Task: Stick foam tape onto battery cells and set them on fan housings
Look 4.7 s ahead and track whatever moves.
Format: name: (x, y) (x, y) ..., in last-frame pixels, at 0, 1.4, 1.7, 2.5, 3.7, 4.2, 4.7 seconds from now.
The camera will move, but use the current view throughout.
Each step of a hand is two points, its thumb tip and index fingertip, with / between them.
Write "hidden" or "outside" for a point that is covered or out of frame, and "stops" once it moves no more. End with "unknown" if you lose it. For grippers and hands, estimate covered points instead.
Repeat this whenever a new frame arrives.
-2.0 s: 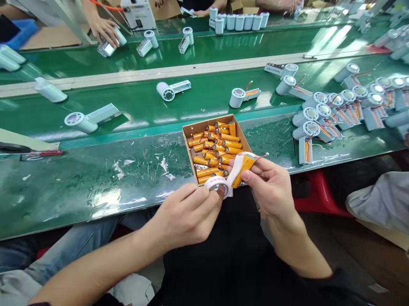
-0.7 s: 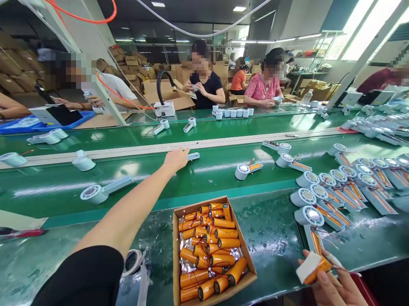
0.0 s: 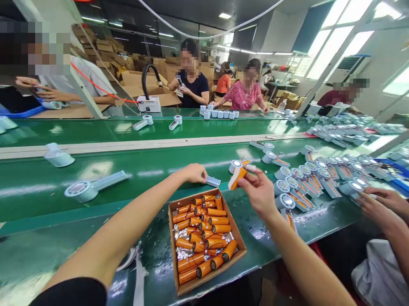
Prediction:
small white foam tape roll: (127, 258) (136, 257) (152, 288) (145, 293) outside (211, 295) outside
orange battery cell: (238, 175) (254, 172) stops
light blue fan housing: (206, 179) (247, 169) stops
orange battery cell: hidden hidden hidden hidden (219, 296) (235, 259) hidden
left hand: (204, 183)/(204, 182) (120, 280)/(135, 266) (135, 304)/(143, 297) outside outside outside outside
right hand: (237, 181)/(239, 170) (202, 208)/(200, 199) outside (226, 224)/(225, 221) (211, 289)/(211, 286) (242, 257)/(240, 228) unknown

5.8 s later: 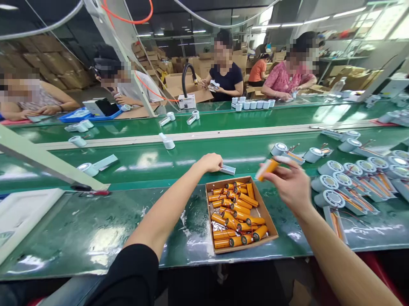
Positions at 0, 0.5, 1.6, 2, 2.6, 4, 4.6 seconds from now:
orange battery cell: (267, 169) (230, 166) hidden hidden hidden hidden hidden
light blue fan housing: (220, 167) (223, 169) hidden hidden hidden (284, 165) (284, 165)
left hand: (222, 170)/(220, 168) (226, 163)/(222, 162) unknown
right hand: (261, 174)/(270, 161) (227, 169)/(225, 162) outside unknown

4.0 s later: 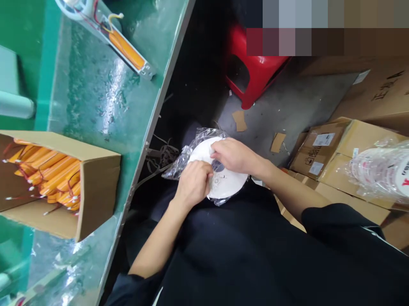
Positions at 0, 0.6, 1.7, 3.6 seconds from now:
large white foam tape roll: (219, 167) (216, 180) (170, 224) (213, 162)
clear plastic wrapper: (198, 153) (212, 207) (163, 250) hidden
left hand: (211, 173)/(213, 174) (200, 207)/(207, 214) (180, 238)/(173, 180) (192, 167)/(165, 153)
right hand: (212, 156)/(215, 157) (249, 117)/(239, 135) (201, 204)/(186, 215) (223, 158)/(206, 145)

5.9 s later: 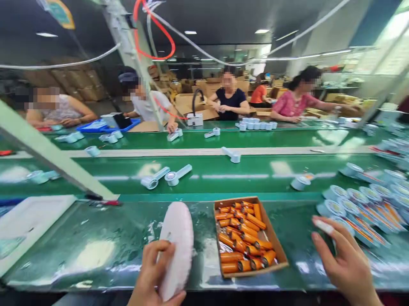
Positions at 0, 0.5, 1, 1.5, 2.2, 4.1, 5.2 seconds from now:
large white foam tape roll: (176, 250) (178, 244) (178, 244) (178, 244) (178, 244) (183, 237) (191, 241)
light blue fan housing: (154, 178) (154, 178) (161, 176) (177, 178) (174, 183) (137, 237) (137, 237)
light blue fan housing: (177, 175) (177, 175) (177, 175) (186, 181) (182, 187) (172, 236) (172, 236)
light blue fan housing: (232, 156) (228, 160) (223, 165) (198, 188) hidden (159, 233) (159, 233)
left hand: (183, 290)/(179, 247) (165, 208)/(167, 196) (161, 188)/(163, 181) (188, 204)/(191, 181) (200, 206)/(197, 185) (218, 270)/(194, 245) unknown

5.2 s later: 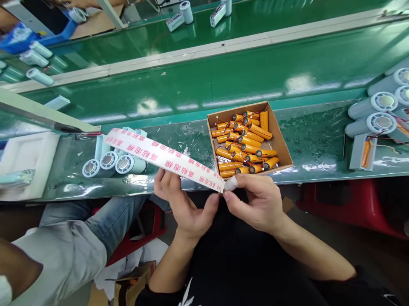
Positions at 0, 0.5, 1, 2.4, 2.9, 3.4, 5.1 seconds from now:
large white foam tape roll: (165, 159) (157, 169) (154, 181) (184, 171) (147, 166) (154, 172) (184, 170)
right hand: (226, 195)/(226, 198) (227, 196)/(227, 200) (226, 205)/(230, 204) (239, 218)/(246, 221) (239, 240)/(245, 221) (219, 214)/(223, 196) (257, 157)/(261, 142)

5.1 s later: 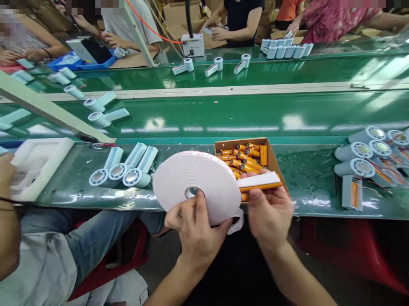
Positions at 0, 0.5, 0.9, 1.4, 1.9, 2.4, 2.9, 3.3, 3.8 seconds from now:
large white foam tape roll: (196, 188) (177, 194) (177, 194) (177, 194) (177, 194) (175, 195) (205, 171) (206, 174) (192, 167)
light blue fan housing: (140, 170) (138, 170) (198, 123) (226, 124) (230, 123) (261, 114) stops
orange battery cell: (259, 183) (248, 150) (243, 133) (238, 119) (235, 125) hidden hidden hidden hidden
orange battery cell: hidden hidden hidden hidden hidden hidden (255, 152) (255, 155) (253, 164)
left hand: (227, 214)/(203, 191) (155, 178)/(147, 172) (193, 133)/(193, 136) (225, 121)/(225, 122) (231, 119)/(232, 117) (168, 224)/(179, 197) (210, 203)/(201, 174) (210, 206)/(203, 177) (201, 195)/(195, 174)

